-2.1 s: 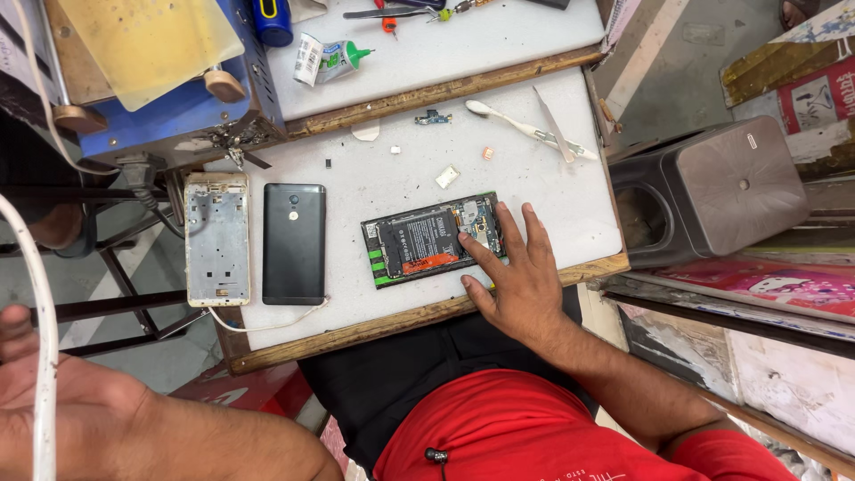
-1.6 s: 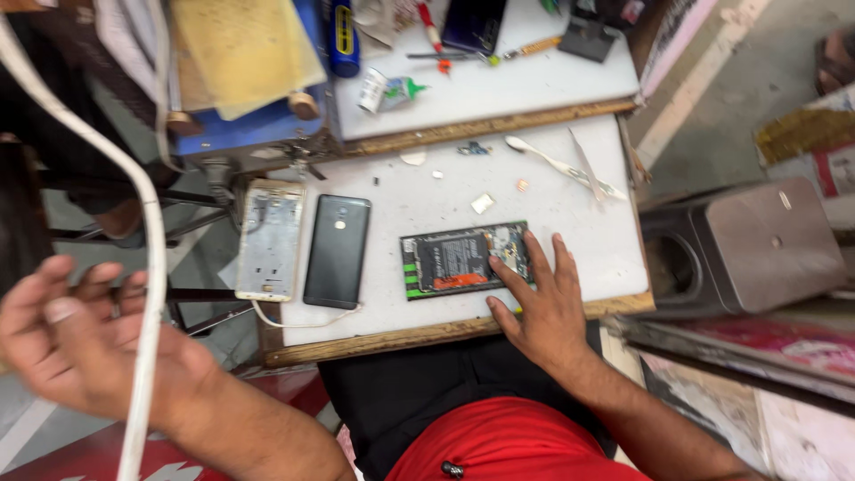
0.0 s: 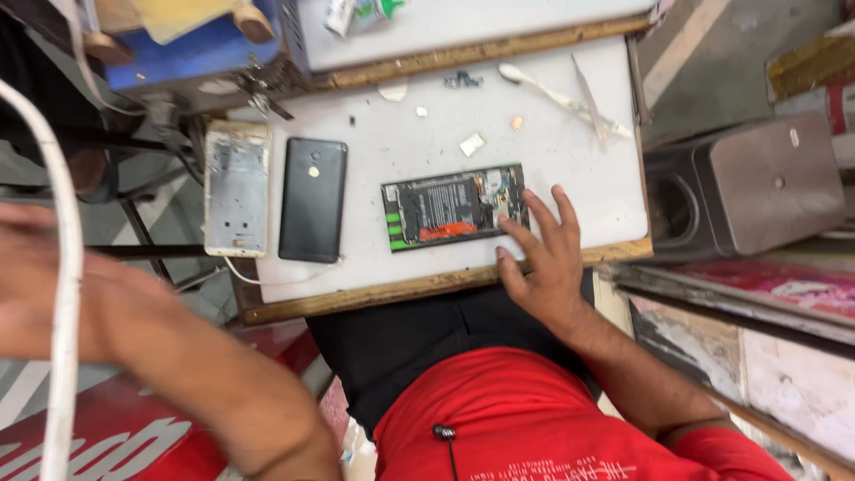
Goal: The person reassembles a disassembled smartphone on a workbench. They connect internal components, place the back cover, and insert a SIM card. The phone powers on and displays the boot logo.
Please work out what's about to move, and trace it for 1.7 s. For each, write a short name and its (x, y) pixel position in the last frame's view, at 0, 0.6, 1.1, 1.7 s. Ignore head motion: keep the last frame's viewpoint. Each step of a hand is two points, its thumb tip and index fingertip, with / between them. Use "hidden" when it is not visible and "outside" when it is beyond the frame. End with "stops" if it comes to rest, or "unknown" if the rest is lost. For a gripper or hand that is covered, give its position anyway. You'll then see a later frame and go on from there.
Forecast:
small pale yellow strip: hidden (490, 294) (498, 271) (500, 264)
right hand: (504, 248)/(503, 218) (513, 293)/(501, 273) (506, 277)/(504, 245) (495, 270)/(496, 256)

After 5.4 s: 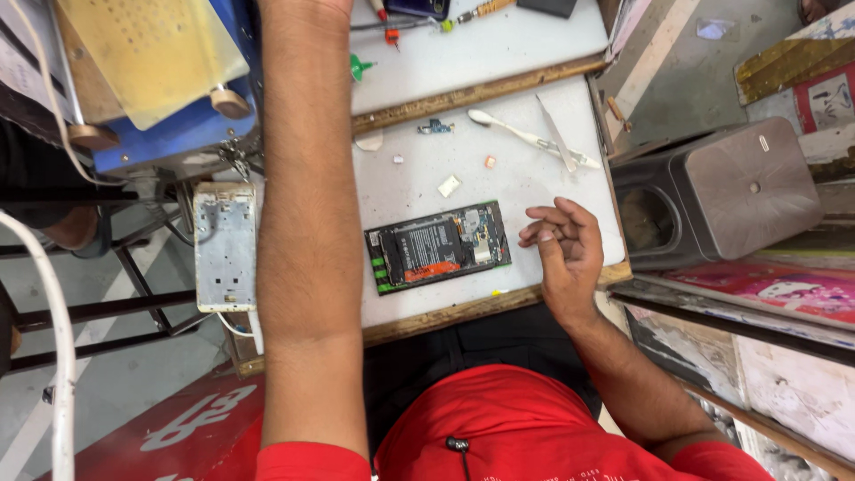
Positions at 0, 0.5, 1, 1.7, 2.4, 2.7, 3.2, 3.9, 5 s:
small pale yellow strip: hidden (458, 265) (474, 321) (459, 283) (443, 246) (447, 245) (445, 245) (445, 246) hidden
right hand: (543, 235)/(556, 203) (508, 271)/(506, 248) (482, 328)/(484, 320) (513, 274)/(504, 257) (485, 260)/(479, 242) (478, 274)/(479, 260) (472, 269)/(477, 257) (470, 273)/(475, 259) (487, 250)/(490, 248)

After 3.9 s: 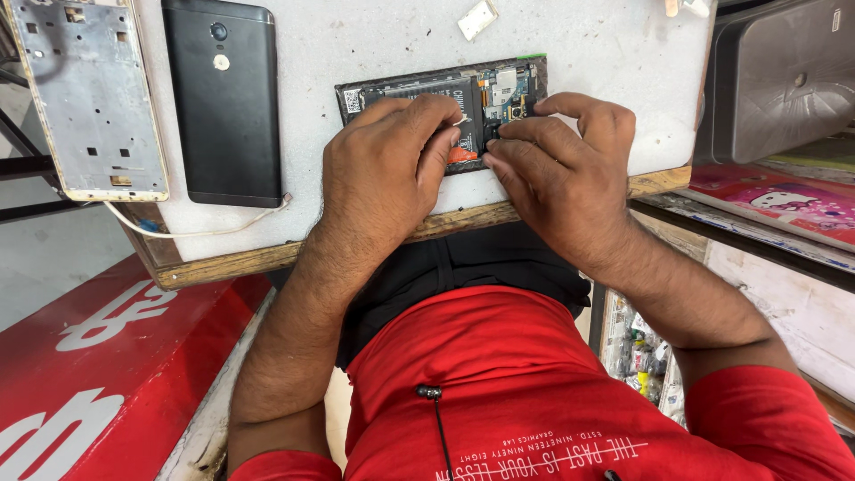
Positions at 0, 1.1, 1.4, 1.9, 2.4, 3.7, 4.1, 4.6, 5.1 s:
left hand: (458, 132)/(450, 116) (473, 133)/(468, 128) (486, 136)/(480, 130) (471, 175)/(490, 156) (505, 181)/(498, 170) (502, 123)/(507, 83) (485, 122)/(506, 102) (475, 148)/(490, 119) (481, 189)/(488, 153)
right hand: (484, 162)/(496, 143) (511, 131)/(517, 129) (520, 124)/(524, 122) (529, 117)/(535, 113) (524, 117)/(533, 114) (523, 117)/(532, 114) (509, 138)/(521, 132) (496, 190)/(508, 140) (507, 177)/(502, 132)

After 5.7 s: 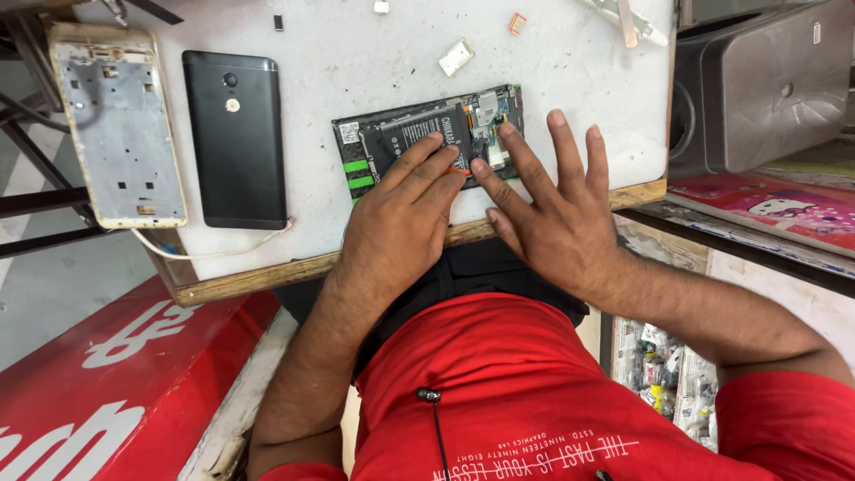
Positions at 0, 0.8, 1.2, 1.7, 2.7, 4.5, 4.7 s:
black phone back cover: (235, 140) (235, 140) (235, 140) (235, 140) (244, 137) (296, 100) (296, 100)
left hand: (449, 198)/(457, 175) (444, 179)/(449, 164) (459, 175)/(471, 145) (455, 181)/(469, 147) (288, 193)/(214, 138) (427, 188)/(409, 116) (435, 192)/(421, 102)
right hand: (488, 217)/(476, 169) (482, 210)/(476, 162) (480, 220)/(476, 165) (484, 209)/(485, 175) (492, 224)/(488, 181) (623, 406)/(586, 424) outside

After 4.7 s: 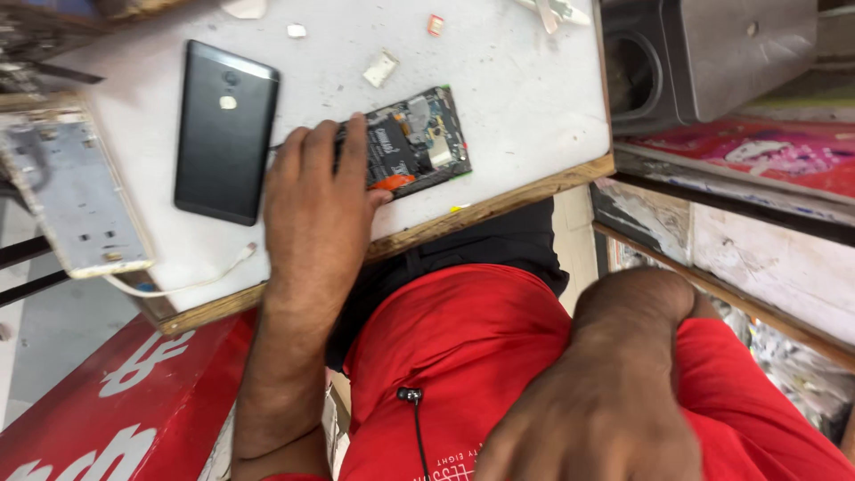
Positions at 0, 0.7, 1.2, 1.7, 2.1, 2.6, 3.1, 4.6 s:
opened smartphone with battery: (394, 148) (451, 164) (442, 159) (454, 169) (447, 157) (446, 159) (431, 174) (409, 195)
black phone back cover: (226, 132) (226, 132) (236, 125) (279, 169) (339, 176) (361, 164) (390, 169) (397, 193)
left hand: (390, 202)/(360, 117) (436, 189)/(418, 161) (285, 179)/(223, 110) (265, 235)/(276, 131) (329, 234)/(343, 148) (366, 245)/(360, 157) (416, 242)/(373, 154) (423, 259)/(402, 190)
right hand: outside (472, 193)/(480, 125) (472, 166)/(451, 119) (484, 132)/(448, 120) (487, 131)/(449, 112) (463, 170)/(452, 120) (446, 186)/(434, 130) (453, 222)/(445, 153)

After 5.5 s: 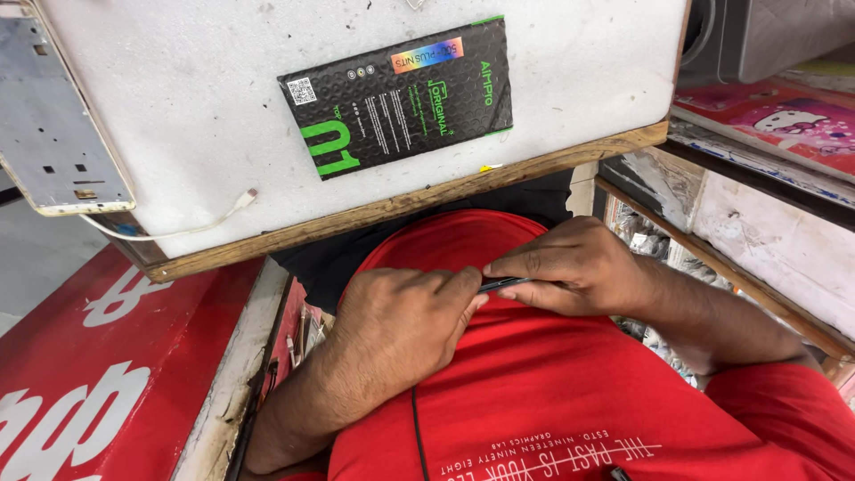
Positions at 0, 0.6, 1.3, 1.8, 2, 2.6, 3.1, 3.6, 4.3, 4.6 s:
opened smartphone with battery: (501, 283) (455, 276) (465, 241) (485, 275) (487, 278) (528, 247) (418, 171) (439, 181) (426, 206) (418, 199)
black phone back cover: (501, 281) (455, 273) (464, 227) (485, 271) (487, 274) (528, 242) (424, 151) (445, 158) (436, 200) (427, 188)
left hand: (484, 309)/(467, 281) (447, 300)/(432, 251) (453, 274)/(428, 219) (472, 306)/(455, 264) (471, 303)/(456, 267) (501, 273)/(496, 237) (394, 179)/(369, 120) (453, 201)/(381, 111) (504, 288)/(420, 59) (495, 280)/(405, 55)
right hand: (511, 298)/(501, 270) (489, 287)/(473, 251) (484, 250)/(480, 240) (501, 289)/(484, 252) (504, 289)/(488, 255) (542, 264)/(535, 231) (504, 193)/(514, 176) (482, 178)/(474, 135) (454, 349)/(308, 169) (431, 334)/(296, 179)

